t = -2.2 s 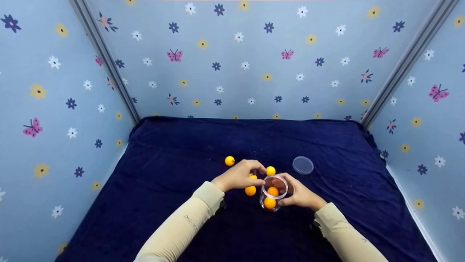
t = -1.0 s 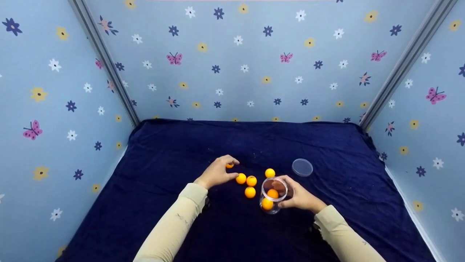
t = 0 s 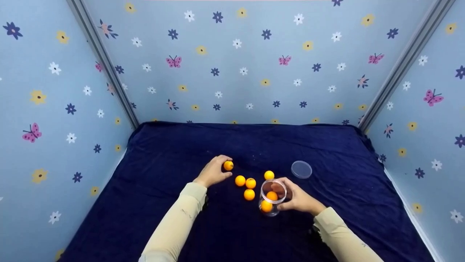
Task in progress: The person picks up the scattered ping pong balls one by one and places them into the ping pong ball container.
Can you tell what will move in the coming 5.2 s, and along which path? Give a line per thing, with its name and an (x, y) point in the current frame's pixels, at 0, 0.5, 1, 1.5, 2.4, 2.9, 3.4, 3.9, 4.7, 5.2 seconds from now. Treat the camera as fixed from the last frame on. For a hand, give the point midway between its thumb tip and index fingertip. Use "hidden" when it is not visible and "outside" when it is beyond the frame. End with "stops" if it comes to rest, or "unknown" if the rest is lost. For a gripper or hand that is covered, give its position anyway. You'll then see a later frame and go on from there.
orange ping pong ball: (228, 166) (228, 166) (228, 165) (229, 166) (231, 167) (233, 165) (234, 165) (234, 164) (241, 164) (247, 165)
left hand: (227, 163) (226, 160) (228, 161) (227, 162) (229, 163) (231, 162) (232, 161) (231, 161) (238, 162) (244, 162)

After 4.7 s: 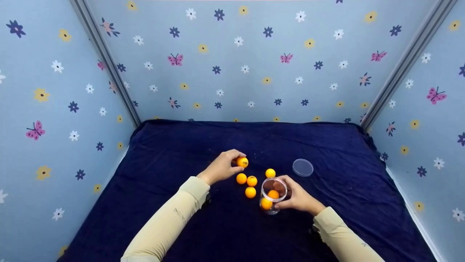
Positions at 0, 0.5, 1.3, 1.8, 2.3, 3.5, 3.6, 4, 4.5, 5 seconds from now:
orange ping pong ball: (242, 162) (248, 163) (260, 171) (269, 176) (274, 181) (273, 184) (271, 190) stops
left hand: (240, 160) (245, 160) (257, 168) (267, 175) (270, 178) (269, 179) (269, 178) (265, 172) (257, 165) (250, 166)

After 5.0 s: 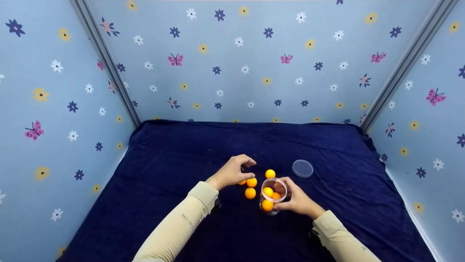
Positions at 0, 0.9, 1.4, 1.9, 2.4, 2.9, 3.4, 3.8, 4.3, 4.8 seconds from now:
left hand: (250, 167) (243, 171) (241, 174) (239, 175) (239, 175) (240, 176) (239, 176) (239, 175) (238, 171) (240, 170)

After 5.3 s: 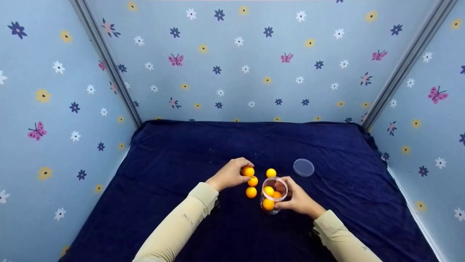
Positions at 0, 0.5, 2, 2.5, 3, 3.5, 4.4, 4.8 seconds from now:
orange ping pong ball: (248, 172) (255, 171) (270, 182) (271, 187) (273, 189) (276, 197) hidden hidden
left hand: (247, 169) (253, 169) (268, 179) (268, 184) (268, 185) (267, 182) (255, 175) (251, 178)

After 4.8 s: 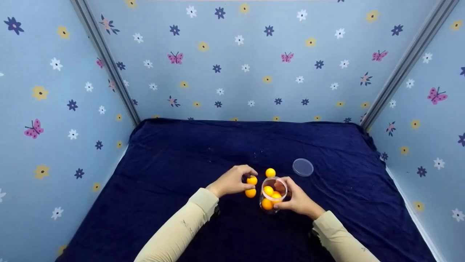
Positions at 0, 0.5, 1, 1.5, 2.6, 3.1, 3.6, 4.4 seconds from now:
orange ping pong ball: (251, 192) (251, 192) (251, 192) (250, 192) (252, 187) (254, 181) (258, 174) (268, 176)
left hand: (251, 178) (249, 183) (249, 186) (247, 188) (250, 184) (251, 178) (255, 172) (265, 174)

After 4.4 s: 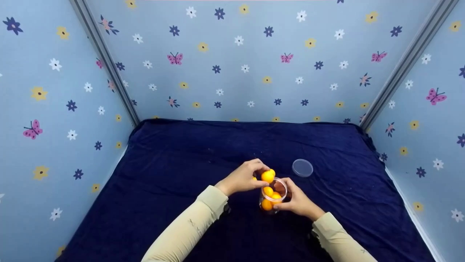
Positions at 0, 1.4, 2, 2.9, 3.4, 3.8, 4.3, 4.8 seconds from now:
orange ping pong ball: (267, 177) (272, 186) (271, 195) stops
left hand: (264, 174) (268, 184) (268, 183) (256, 170) (252, 172) stops

